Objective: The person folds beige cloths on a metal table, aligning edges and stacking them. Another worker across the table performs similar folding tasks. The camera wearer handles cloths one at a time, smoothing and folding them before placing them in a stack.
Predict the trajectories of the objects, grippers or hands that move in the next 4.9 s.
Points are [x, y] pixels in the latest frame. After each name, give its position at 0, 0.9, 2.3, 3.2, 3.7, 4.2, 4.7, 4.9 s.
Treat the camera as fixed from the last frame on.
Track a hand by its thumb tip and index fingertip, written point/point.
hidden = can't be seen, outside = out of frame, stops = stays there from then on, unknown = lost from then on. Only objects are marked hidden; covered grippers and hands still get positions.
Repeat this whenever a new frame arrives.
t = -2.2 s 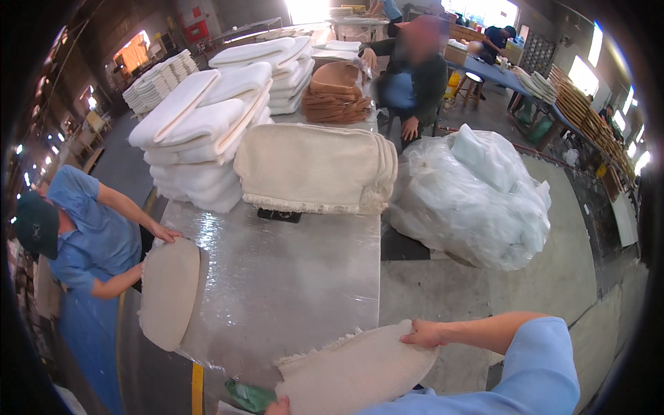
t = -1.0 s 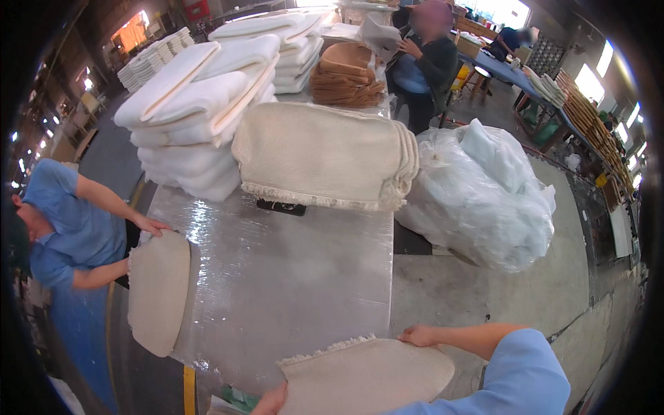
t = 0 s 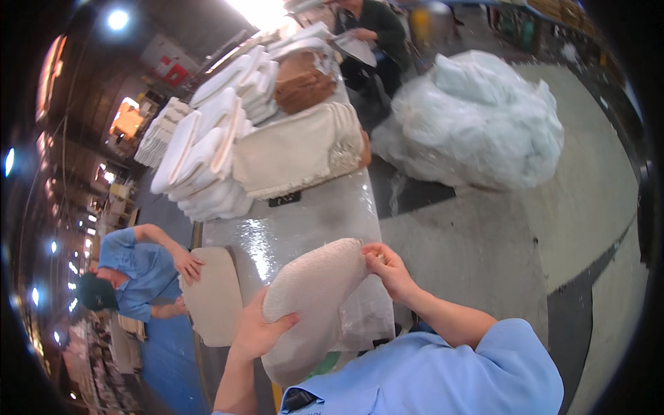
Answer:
padded panel in beige fabric cover: [311, 306] [373, 332] [397, 323] [413, 321] [383, 320] [373, 323] [372, 324] [369, 329]
left hand: [297, 318]/[285, 288] [383, 287]/[382, 286] [430, 286]/[417, 294] [430, 286]/[423, 293] [374, 309]/[370, 315] [364, 298]/[372, 306] [350, 313]/[341, 313] [332, 321]/[330, 326]
right hand: [369, 255]/[364, 248] [401, 282]/[386, 292] [425, 282]/[411, 286] [421, 286]/[407, 293] [402, 272]/[401, 281] [376, 268]/[380, 280] [372, 279]/[373, 275] [369, 288]/[373, 282]

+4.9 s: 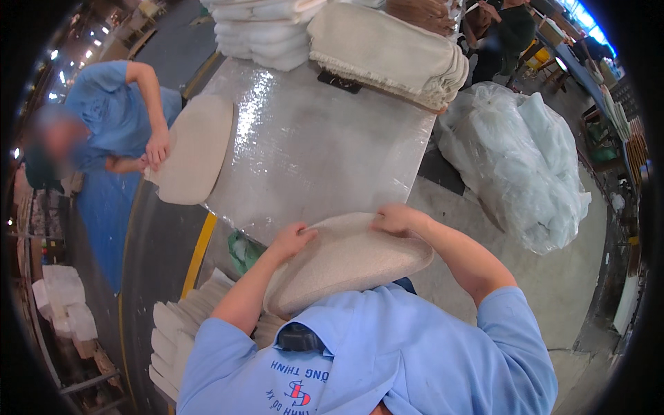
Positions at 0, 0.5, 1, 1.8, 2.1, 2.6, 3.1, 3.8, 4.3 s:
padded panel in beige fabric cover: [348, 261] [351, 260] [354, 252] [333, 225] [328, 252] [340, 256] [350, 266] [343, 269] [345, 265]
left hand: [316, 231]/[308, 234] [317, 223]/[310, 228] [317, 242]/[308, 247] [256, 202]/[295, 203] [302, 235]/[308, 234] [326, 226]/[322, 223] [337, 229]/[333, 232] [315, 241]/[310, 237] [301, 225]/[297, 217]
right hand: [374, 222]/[378, 218] [368, 217]/[371, 213] [413, 236]/[418, 229] [381, 258]/[376, 223] [368, 273]/[347, 252] [340, 231]/[342, 217] [343, 225]/[347, 227] [358, 229]/[367, 225] [367, 206]/[373, 194]

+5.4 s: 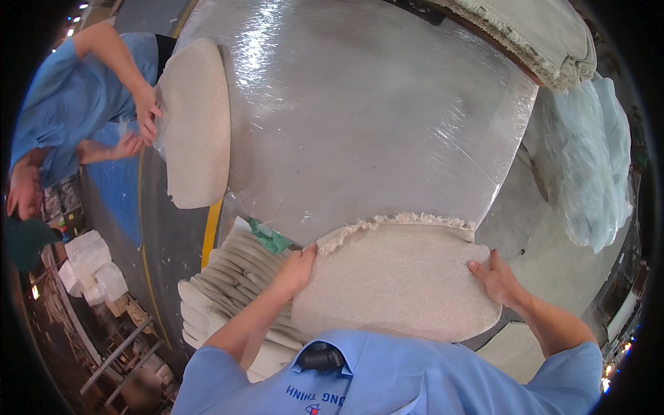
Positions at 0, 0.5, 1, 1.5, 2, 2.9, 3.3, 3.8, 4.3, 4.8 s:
padded panel in beige fabric cover: [394, 282] [403, 257] [403, 252] [404, 236] [393, 263] [424, 227] [411, 215] [396, 200] [435, 217] [408, 206]
left hand: [312, 244]/[306, 258] [317, 230]/[332, 242] [280, 242]/[320, 257] [278, 202]/[313, 217] [272, 197]/[303, 206] [403, 164]/[428, 141] [402, 103]/[427, 106] [385, 138]/[404, 143] [419, 128]/[427, 102] [382, 128]/[410, 137]
right hand: [471, 263]/[487, 258] [471, 223]/[469, 235] [472, 224]/[470, 232] [483, 208]/[472, 233] [435, 299]/[447, 265] [495, 204]/[476, 167] [474, 135]/[468, 100] [450, 141]/[455, 107] [447, 191]/[463, 136] [443, 168]/[451, 137]

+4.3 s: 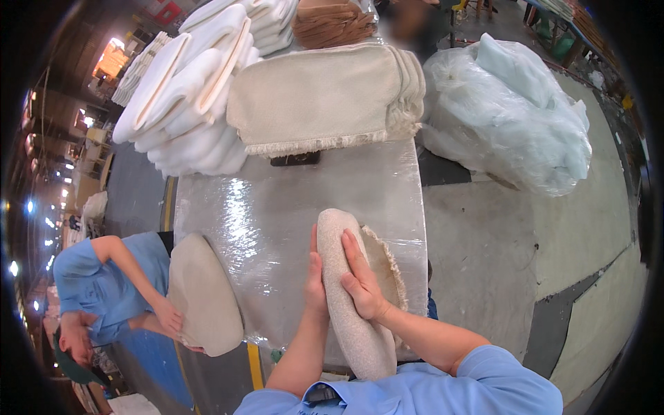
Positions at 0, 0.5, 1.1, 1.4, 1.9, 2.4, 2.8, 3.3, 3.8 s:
padded panel in beige fabric cover: [355, 294] [355, 295] [359, 292] [360, 293] [364, 290] [362, 285] [362, 282] [360, 280] [363, 276]
left hand: [309, 252]/[320, 229] [311, 258]/[339, 250] [313, 237]/[333, 230] [310, 188]/[328, 173] [325, 215]/[341, 200] [321, 220]/[338, 205] [320, 220]/[336, 207] [322, 220]/[338, 207] [320, 229]/[333, 216]
right hand: [343, 276]/[347, 235] [355, 260]/[361, 234] [364, 232]/[359, 221] [345, 190]/[336, 177] [354, 214]/[343, 201] [356, 214]/[342, 206] [357, 214]/[344, 207] [357, 214]/[344, 207] [363, 207]/[352, 195]

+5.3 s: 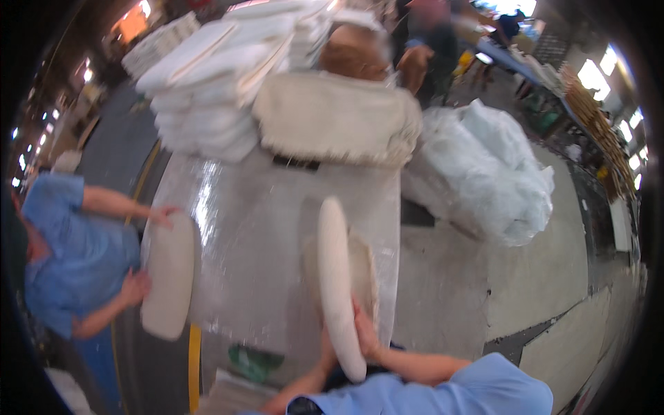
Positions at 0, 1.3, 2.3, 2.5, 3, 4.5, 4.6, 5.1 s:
padded panel in beige fabric cover: [340, 285] [350, 345] [343, 331] [345, 280] [349, 271] [350, 284] [348, 285] [357, 282]
left hand: [337, 322]/[341, 310] [293, 381]/[278, 377] [243, 350]/[254, 345] [223, 300]/[235, 280] [258, 283]/[256, 266] [319, 209]/[321, 191] [319, 209]/[321, 195] [326, 208]/[325, 214]
right hand: [355, 313]/[353, 290] [405, 304]/[409, 296] [399, 253]/[399, 262] [454, 216]/[424, 226] [448, 220]/[427, 228] [329, 202]/[331, 215] [327, 205]/[330, 220] [334, 222]/[342, 230]

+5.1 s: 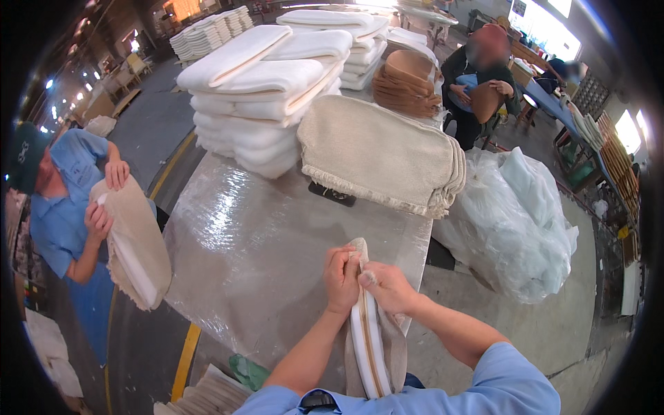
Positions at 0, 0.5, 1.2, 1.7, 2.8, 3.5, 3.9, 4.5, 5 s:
padded panel in beige fabric cover: [370, 332] [370, 330] [366, 324] [364, 330] [360, 326] [354, 322] [361, 326] stops
left hand: [357, 255]/[354, 260] [354, 261]/[354, 265] [349, 267]/[349, 267] [347, 267]/[348, 264] [337, 275]/[337, 271] [347, 219]/[360, 223] [354, 221]/[367, 228] [363, 224]/[374, 230] [353, 219]/[369, 227]
right hand: [362, 272]/[367, 278] [355, 240]/[347, 243] [347, 246]/[338, 245] [346, 233]/[334, 243] [329, 248]/[334, 252] [363, 254]/[361, 253] [361, 255]/[364, 242] [385, 248]/[384, 246] [378, 235]/[377, 229]

